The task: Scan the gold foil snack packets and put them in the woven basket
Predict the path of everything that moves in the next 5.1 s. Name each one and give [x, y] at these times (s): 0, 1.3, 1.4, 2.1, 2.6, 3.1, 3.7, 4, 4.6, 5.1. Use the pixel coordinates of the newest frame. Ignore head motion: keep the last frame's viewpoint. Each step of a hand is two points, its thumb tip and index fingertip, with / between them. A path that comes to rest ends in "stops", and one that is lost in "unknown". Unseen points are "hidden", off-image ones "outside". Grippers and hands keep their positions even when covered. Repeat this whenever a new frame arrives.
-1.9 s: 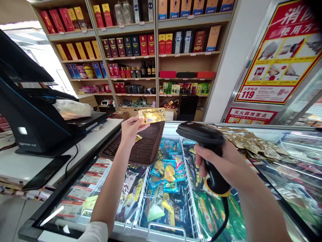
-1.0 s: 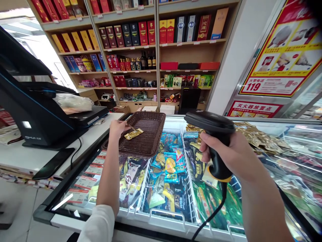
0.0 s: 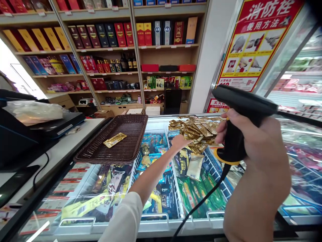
black barcode scanner: [241, 120] [184, 144] [184, 144] [183, 142] [183, 137] [196, 129] [239, 118] [249, 118] [246, 119] [214, 124]
gold foil snack packet: hidden [111, 120] [111, 119] [111, 121] [112, 139] [114, 139] [119, 139] stops
gold foil snack packet: hidden hidden hidden hidden hidden hidden hidden hidden [175, 136] [138, 127]
left hand: [193, 143]/[186, 144] [112, 118]/[112, 117] [112, 118]/[112, 117] [112, 119]/[112, 119] [106, 134]/[102, 136] [124, 126]/[125, 129] [184, 140]/[178, 140] [175, 139]/[171, 137] [170, 141]/[168, 139] [134, 129]/[136, 129]
right hand: [223, 110]/[226, 117] [167, 142]/[176, 156] [166, 141]/[175, 156] [165, 141]/[175, 154] [167, 137]/[175, 149] [181, 127]/[186, 141] [217, 112]/[219, 126] [226, 114]/[227, 129] [225, 113]/[225, 129] [195, 120]/[199, 133]

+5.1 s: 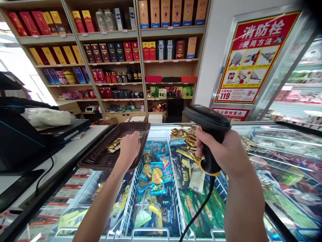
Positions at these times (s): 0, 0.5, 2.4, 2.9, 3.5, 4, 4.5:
black barcode scanner: [210, 133] [178, 147] [207, 137] [241, 132] [246, 131] [236, 130] [180, 145]
gold foil snack packet: [140, 135] [131, 126] [119, 144] [119, 144] [119, 144] [119, 144] hidden
gold foil snack packet: hidden hidden hidden [195, 157] [190, 153] [164, 151] [135, 122]
left hand: [136, 137]/[138, 136] [122, 127]/[124, 124] [126, 130]/[125, 131] [188, 148]/[187, 151] [181, 150]/[180, 153] [158, 147]/[158, 147] [128, 124]/[122, 126]
right hand: [193, 129]/[198, 141] [163, 146]/[171, 158] [190, 133]/[197, 145] [223, 125]/[227, 133] [226, 123]/[228, 130] [215, 124]/[218, 134] [166, 143]/[172, 155]

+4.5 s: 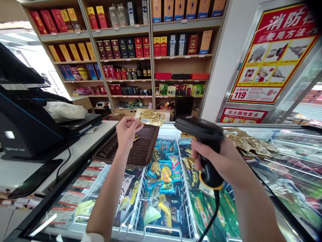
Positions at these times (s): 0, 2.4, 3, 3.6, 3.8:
black barcode scanner: [205, 145] [226, 138] [265, 128] [240, 141] [216, 148]
gold foil snack packet: [150, 118] hidden [133, 138] stops
gold foil snack packet: [198, 162] [198, 162] [198, 160] [148, 121] [135, 121]
left hand: [142, 119]/[136, 122] [155, 130]/[151, 127] [190, 165]/[188, 161] [144, 120]/[140, 122] [131, 120]/[130, 122]
right hand: [189, 141]/[194, 154] [207, 134]/[211, 144] [241, 122]/[242, 132] [216, 138]/[216, 150] [196, 147]/[199, 156]

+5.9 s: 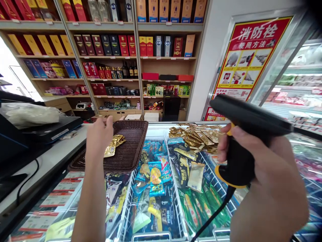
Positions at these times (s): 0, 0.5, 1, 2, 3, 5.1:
black barcode scanner: [246, 134] [296, 133] outside [200, 150] [198, 150] hidden
gold foil snack packet: hidden hidden [192, 152] [137, 114] [134, 123] [125, 139]

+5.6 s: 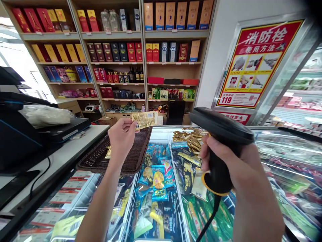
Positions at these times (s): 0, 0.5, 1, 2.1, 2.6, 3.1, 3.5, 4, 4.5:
black barcode scanner: [221, 143] [196, 149] [196, 148] [211, 144] [276, 132] [306, 131] [291, 133] [221, 146] [209, 148]
gold foil snack packet: [144, 120] [141, 118] [141, 118] [119, 143] [119, 143] [119, 143] [119, 143] hidden hidden
gold foil snack packet: hidden hidden hidden hidden hidden hidden [180, 148] [147, 130] [141, 124]
left hand: [138, 122]/[134, 124] [132, 121]/[129, 122] [133, 121]/[130, 123] [111, 138]/[109, 141] [179, 148]/[179, 150] unknown
right hand: [204, 137]/[204, 153] [180, 143]/[182, 158] [182, 141]/[184, 155] [194, 137]/[196, 148] [252, 122]/[253, 129] [281, 118]/[275, 129] [266, 119]/[263, 127] [204, 138]/[207, 152] [193, 141]/[197, 157]

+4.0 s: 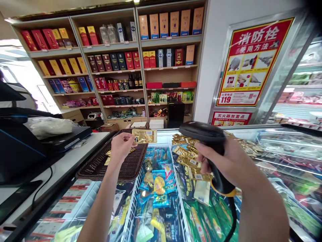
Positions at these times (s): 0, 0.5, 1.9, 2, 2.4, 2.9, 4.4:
black barcode scanner: [210, 149] [198, 152] [218, 144] [228, 144] [260, 137] [252, 137] [190, 152]
gold foil snack packet: [144, 136] [138, 130] [123, 158] [123, 158] [123, 158] [123, 158] hidden
gold foil snack packet: [201, 175] [201, 175] [201, 175] [201, 175] [201, 175] [200, 178] [140, 134]
left hand: [137, 137]/[134, 138] [129, 133]/[127, 135] unknown
right hand: [193, 142]/[199, 156] [182, 146]/[189, 162] [200, 136]/[206, 149] [208, 134]/[213, 143] [237, 129]/[238, 137] [228, 128]/[231, 139] [174, 150]/[180, 161]

